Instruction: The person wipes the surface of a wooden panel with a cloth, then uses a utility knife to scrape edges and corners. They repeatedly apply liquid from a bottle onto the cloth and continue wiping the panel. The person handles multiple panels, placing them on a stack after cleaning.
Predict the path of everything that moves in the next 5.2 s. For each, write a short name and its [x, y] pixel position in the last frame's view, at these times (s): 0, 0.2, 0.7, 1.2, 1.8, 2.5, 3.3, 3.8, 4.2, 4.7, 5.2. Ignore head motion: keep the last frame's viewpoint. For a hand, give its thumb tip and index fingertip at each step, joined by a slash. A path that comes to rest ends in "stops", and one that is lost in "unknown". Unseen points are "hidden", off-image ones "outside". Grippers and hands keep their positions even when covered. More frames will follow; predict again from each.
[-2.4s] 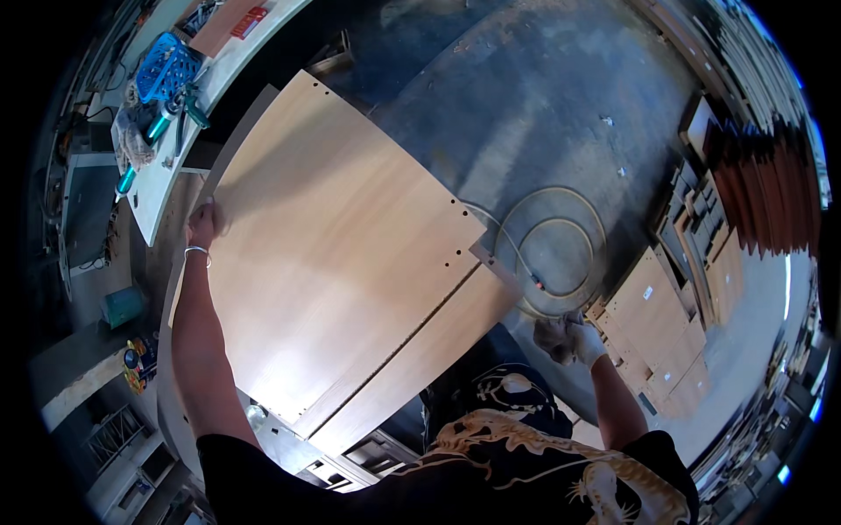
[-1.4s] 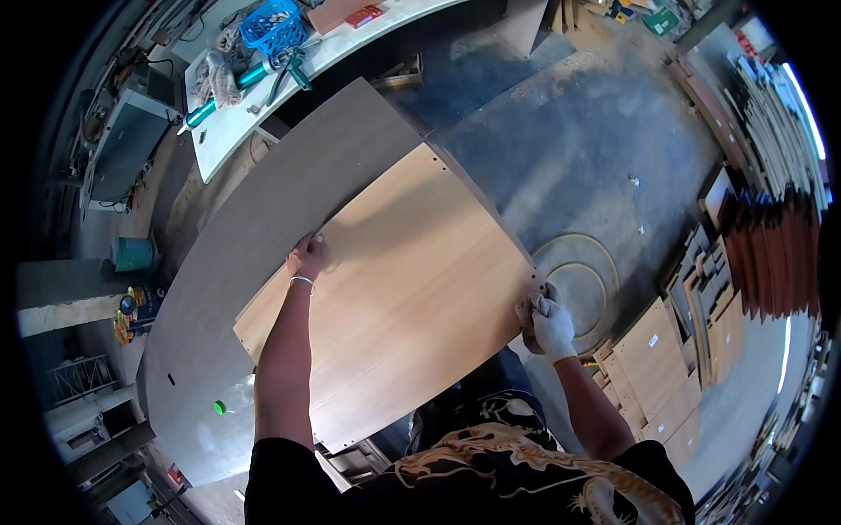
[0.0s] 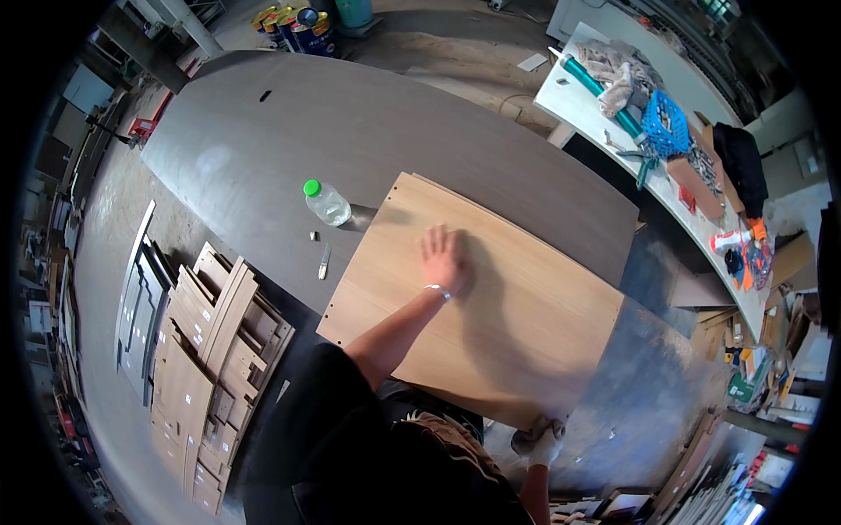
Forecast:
stained grey-brown cloth: [530, 437] [527, 438] [524, 438] [470, 441] [456, 421] [452, 437] [445, 460] [441, 463] [444, 469] [445, 456] [462, 437]
left hand: [463, 262]/[454, 230] [384, 268]/[359, 252] [347, 284]/[348, 282] [326, 317]/[333, 317] [318, 331]/[328, 335] [349, 355]/[352, 366] [400, 373]/[403, 383] [479, 409]/[472, 420] [526, 441]/[518, 447] [527, 435]/[547, 425] [494, 394]/[504, 391]
right hand: [551, 429]/[555, 419] [548, 426]/[549, 420] [547, 432]/[553, 424] [493, 443]/[498, 431] [496, 420]/[493, 410] [490, 443]/[486, 433] [474, 464]/[469, 453] [459, 472]/[456, 462] [462, 474]/[454, 462] [465, 465]/[459, 451] [494, 436]/[488, 423]

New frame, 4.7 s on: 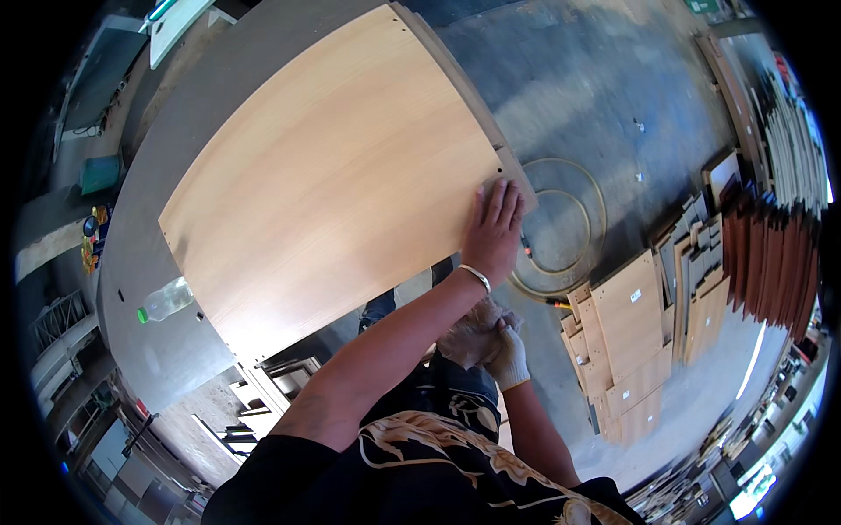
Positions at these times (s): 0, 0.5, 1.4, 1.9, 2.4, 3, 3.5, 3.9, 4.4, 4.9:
stained grey-brown cloth: [470, 335] [436, 315] [276, 244] stops
small utility knife: [220, 320] [220, 320] [322, 271] [425, 21] [391, 12] [418, 40] [482, 135] [515, 197] [534, 265] [528, 207]
left hand: [513, 229]/[520, 196] [381, 251]/[377, 238] [320, 289]/[321, 286] [404, 205]/[380, 179] [410, 212]/[385, 185] [407, 205]/[382, 179] [396, 197]/[373, 170] [389, 190]/[370, 165] [391, 190]/[371, 166] [397, 200]/[374, 170]
right hand: [504, 320]/[486, 311] [467, 277]/[455, 267] [334, 284]/[332, 274] [434, 23]/[436, 31] [396, 7]/[406, 9] [424, 35]/[431, 36] [486, 128]/[495, 126] [524, 192]/[525, 188] [541, 270]/[541, 270] [533, 217]/[536, 214]

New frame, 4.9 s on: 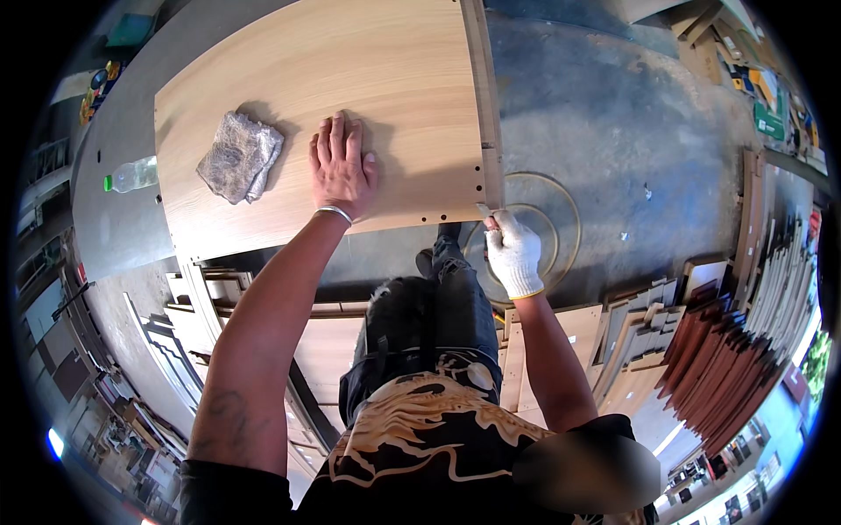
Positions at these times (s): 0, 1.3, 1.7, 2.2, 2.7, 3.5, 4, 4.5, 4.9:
small utility knife: [486, 213] [323, 229] [237, 246] [185, 300] [177, 278] [175, 132] [179, 82] [180, 118] [181, 210]
left hand: [365, 155]/[355, 119] [205, 184]/[194, 152] [210, 184]/[200, 152] [184, 205]/[188, 193] [184, 255]/[195, 260] [177, 133]/[182, 133] [175, 84]/[179, 83] [177, 123]/[181, 118] [188, 211]/[187, 210]
right hand: [489, 224]/[492, 223] [345, 235]/[347, 234] [258, 249]/[261, 250] [199, 287]/[199, 290] [196, 284]/[194, 277] [248, 211]/[236, 194] [239, 216]/[228, 196] stops

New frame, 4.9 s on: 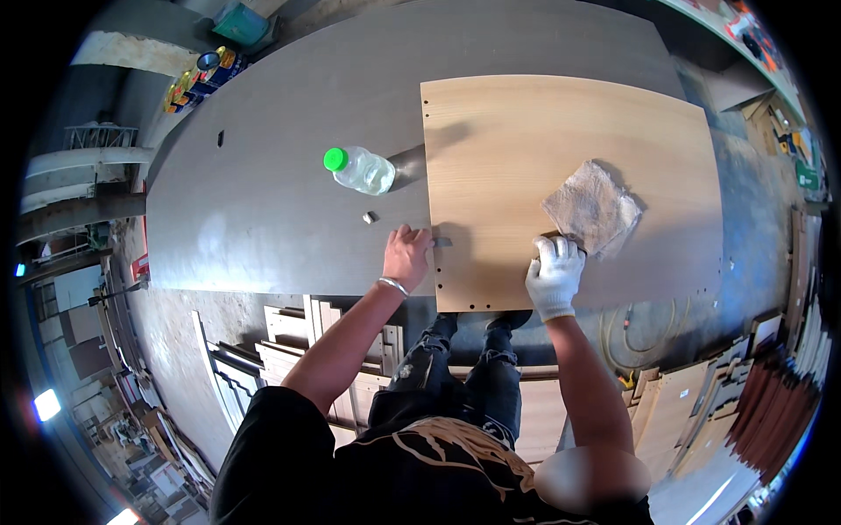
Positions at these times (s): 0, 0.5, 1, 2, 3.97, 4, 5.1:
stained grey-brown cloth: [593, 210] [593, 210] [575, 222] [604, 324] [527, 180] [525, 179] [458, 193]
small utility knife: [438, 241] [369, 271] [336, 257] stops
clear plastic bottle with green cap: [361, 171] [361, 171] [361, 171] [361, 171] [430, 124] [429, 117] [379, 165]
left hand: [426, 245]/[426, 243] [363, 277]/[365, 271] [384, 296]/[374, 279] [576, 316]/[568, 321] [431, 141]/[443, 126] [430, 133]/[443, 120] [394, 180]/[377, 162]
right hand: [537, 261]/[538, 241] [552, 255]/[558, 237] [585, 220]/[587, 202] [615, 316]/[596, 298] [575, 177]/[538, 159] [569, 174]/[531, 158] [524, 179]/[481, 167]

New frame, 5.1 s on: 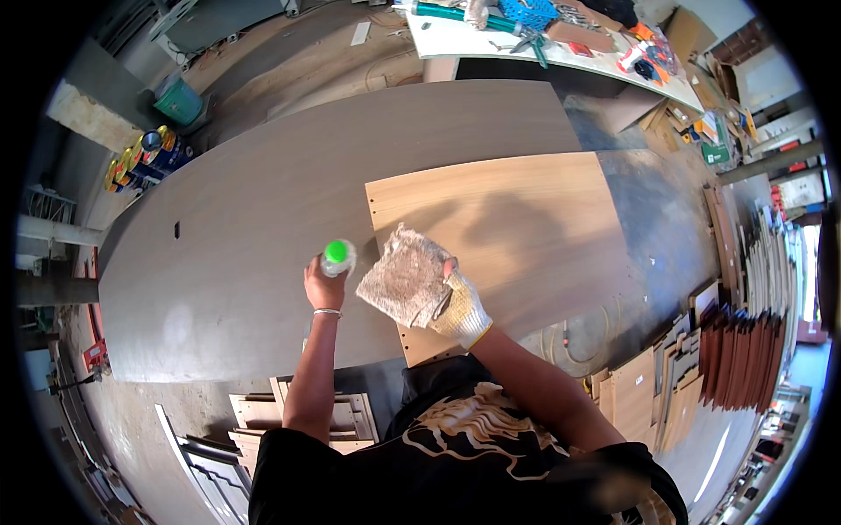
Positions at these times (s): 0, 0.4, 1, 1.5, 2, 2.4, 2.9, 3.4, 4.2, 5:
stained grey-brown cloth: [407, 277] [509, 290] [644, 256] [583, 164] [594, 200] [589, 193] [604, 237] [606, 250] [618, 284] [613, 282]
left hand: [345, 268]/[329, 255] [321, 288]/[299, 280] [545, 238]/[539, 213] [552, 249]/[548, 219] [551, 251]/[547, 220] [552, 251]/[549, 220] [548, 245]/[544, 215] [543, 236]/[542, 209] stops
right hand: [453, 257]/[419, 253] [548, 287]/[520, 273] [638, 268]/[634, 261] [580, 183]/[581, 164] [588, 205]/[587, 187] [588, 208]/[586, 189] [602, 249]/[601, 226] [614, 270]/[605, 254] [611, 290]/[613, 271] [611, 301]/[613, 280]

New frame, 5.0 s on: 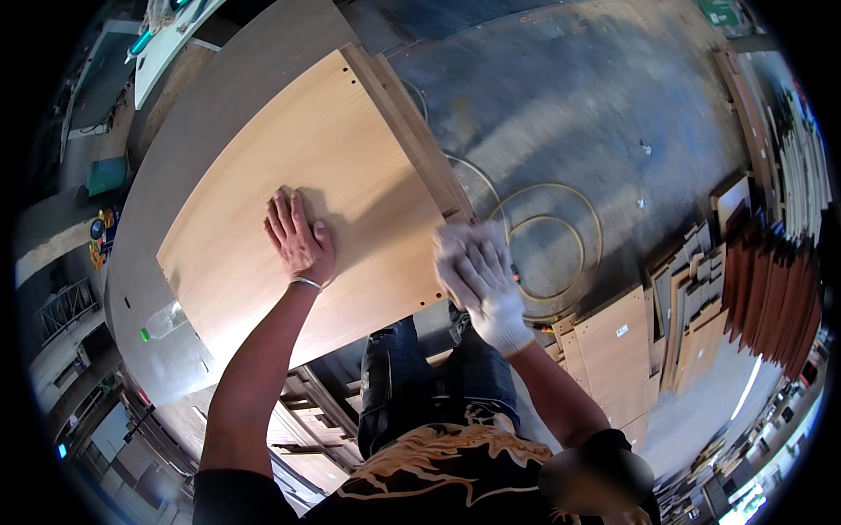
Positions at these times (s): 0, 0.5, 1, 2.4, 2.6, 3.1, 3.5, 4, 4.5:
stained grey-brown cloth: [470, 259] [532, 279] [418, 262] [324, 51] [250, 140] [268, 136] [282, 116] [191, 235] [191, 239]
left hand: [317, 223]/[293, 190] [328, 229]/[301, 193] [346, 238]/[315, 200] [249, 189]/[227, 175] [243, 188]/[224, 175] [240, 205]/[216, 188] [255, 281]/[229, 269] [260, 276]/[233, 265] [261, 277]/[235, 265]
right hand: [467, 294]/[465, 259] [494, 308]/[507, 277] [398, 301]/[396, 264] [296, 79]/[297, 68] [259, 156]/[248, 134] [280, 153]/[264, 136] [296, 139]/[273, 123] [199, 247]/[192, 243] [197, 245]/[193, 241]

